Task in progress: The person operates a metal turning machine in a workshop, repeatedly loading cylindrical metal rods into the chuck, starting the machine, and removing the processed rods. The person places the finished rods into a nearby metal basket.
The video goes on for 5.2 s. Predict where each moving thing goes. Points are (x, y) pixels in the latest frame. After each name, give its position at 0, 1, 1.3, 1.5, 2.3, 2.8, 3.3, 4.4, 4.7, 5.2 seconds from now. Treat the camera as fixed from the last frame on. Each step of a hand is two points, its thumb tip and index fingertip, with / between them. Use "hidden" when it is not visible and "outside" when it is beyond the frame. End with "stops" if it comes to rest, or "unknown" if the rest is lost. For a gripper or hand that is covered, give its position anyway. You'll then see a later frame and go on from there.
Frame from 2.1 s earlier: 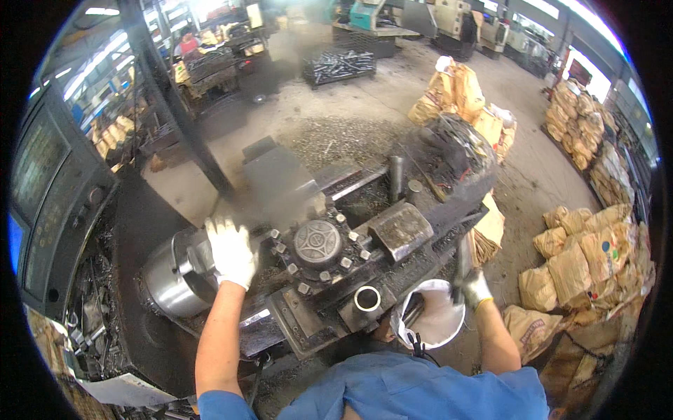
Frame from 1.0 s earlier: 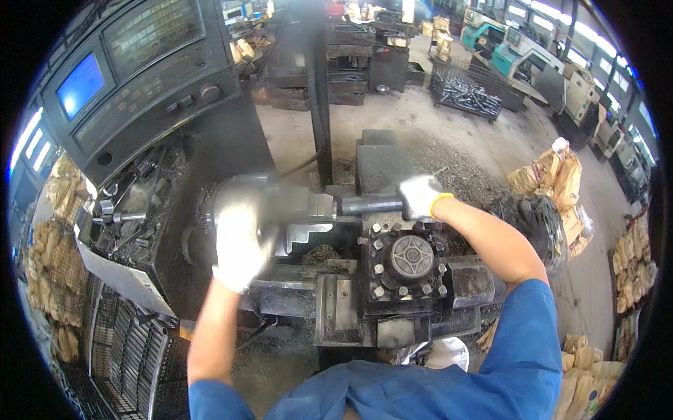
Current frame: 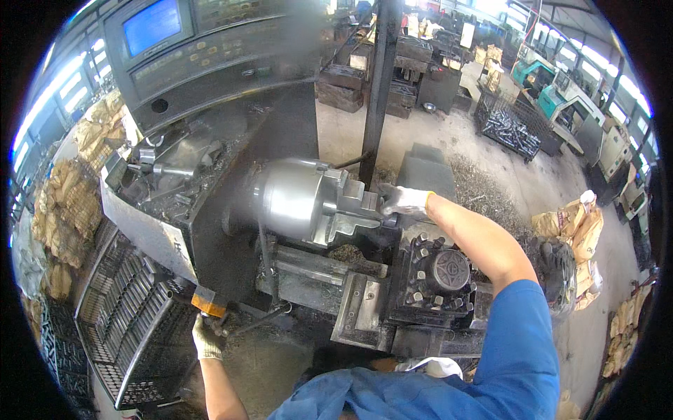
steel tube: hidden hidden hidden hidden hidden hidden hidden (125, 374) (126, 373) outside
steel tube: hidden hidden hidden hidden hidden hidden hidden (152, 347) (121, 348) outside
left hand: (198, 315)/(206, 312) (262, 111)/(246, 75) (287, 156)/(270, 128) (284, 334)/(274, 330) unknown
right hand: (381, 215)/(374, 196) (434, 370)/(437, 368) (427, 387)/(428, 386) (421, 363)/(421, 361) (256, 360)/(257, 358) (235, 393)/(235, 388) (169, 365)/(169, 362) (158, 349)/(158, 350) (125, 346)/(126, 344) outside

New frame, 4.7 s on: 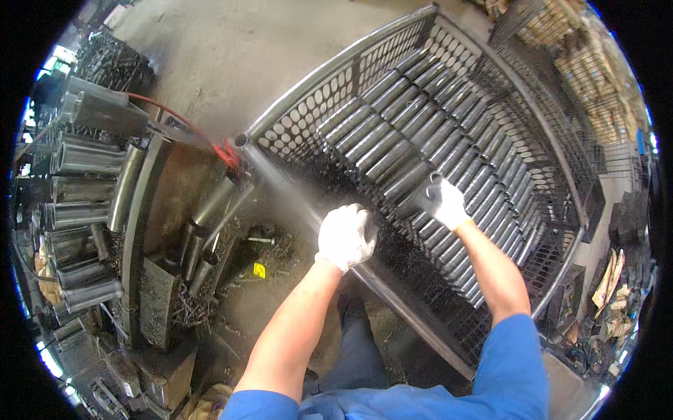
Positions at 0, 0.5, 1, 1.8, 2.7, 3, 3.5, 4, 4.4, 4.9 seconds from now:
steel tube: (368, 229) (278, 379) outside (138, 419) outside outside outside outside outside (104, 405)
steel tube: (419, 195) outside outside outside stops
steel tube: (102, 385) (102, 385) (102, 385) (102, 385) (102, 385) (102, 385) (102, 385) (103, 356) (99, 363) hidden
coiled metal shaving: hidden hidden hidden (96, 372) (106, 336) hidden hidden hidden hidden hidden
left hand: (370, 230)/(364, 219) (271, 404)/(278, 364) outside (142, 419)/(129, 411) (164, 419)/(157, 416) (150, 416)/(143, 413) (121, 399)/(110, 395) (110, 373)/(100, 370) (151, 416)/(133, 410) (119, 408)/(112, 397)
right hand: (421, 202)/(424, 201) outside outside (86, 370)/(81, 363) (102, 331)/(99, 322) unknown

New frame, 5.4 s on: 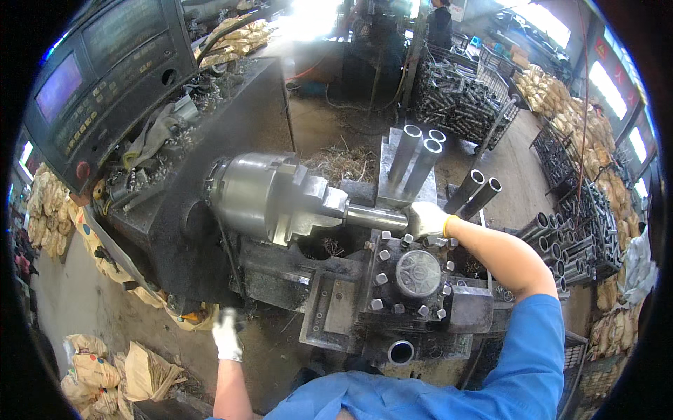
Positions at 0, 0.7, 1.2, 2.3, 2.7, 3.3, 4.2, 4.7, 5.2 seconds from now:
steel tube: (376, 218) (349, 216) (349, 216) hidden hidden hidden hidden hidden hidden
steel tube: hidden hidden (516, 219) outside outside hidden hidden hidden hidden
left hand: (225, 314)/(224, 310) (175, 322)/(182, 322) (129, 177)/(112, 154) outside outside outside outside unknown
right hand: (402, 232)/(405, 221) (400, 230)/(389, 213) (506, 223)/(517, 206) outside outside unknown

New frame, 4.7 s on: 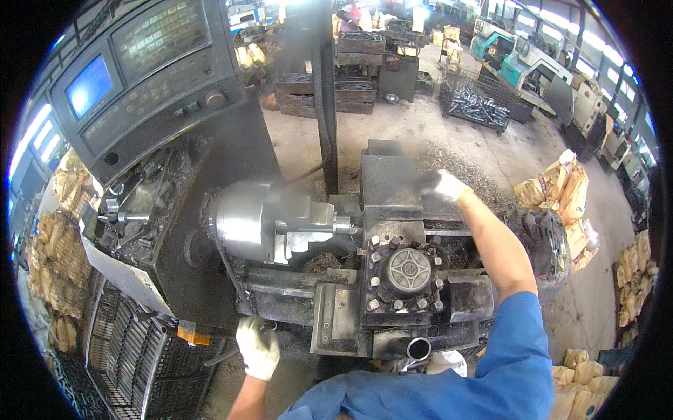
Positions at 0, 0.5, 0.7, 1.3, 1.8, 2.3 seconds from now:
steel tube: (343, 225) (343, 225) (343, 225) (346, 225) (348, 225) (509, 331)
left hand: (265, 332)/(257, 319) (296, 296)/(293, 280) (312, 261)/(313, 237) (339, 240)/(340, 215) stops
right hand: (418, 197)/(412, 189) (464, 166)/(464, 160) (364, 217)/(353, 195) (348, 242)/(362, 233) (375, 242)/(381, 234) (492, 347)/(499, 338)

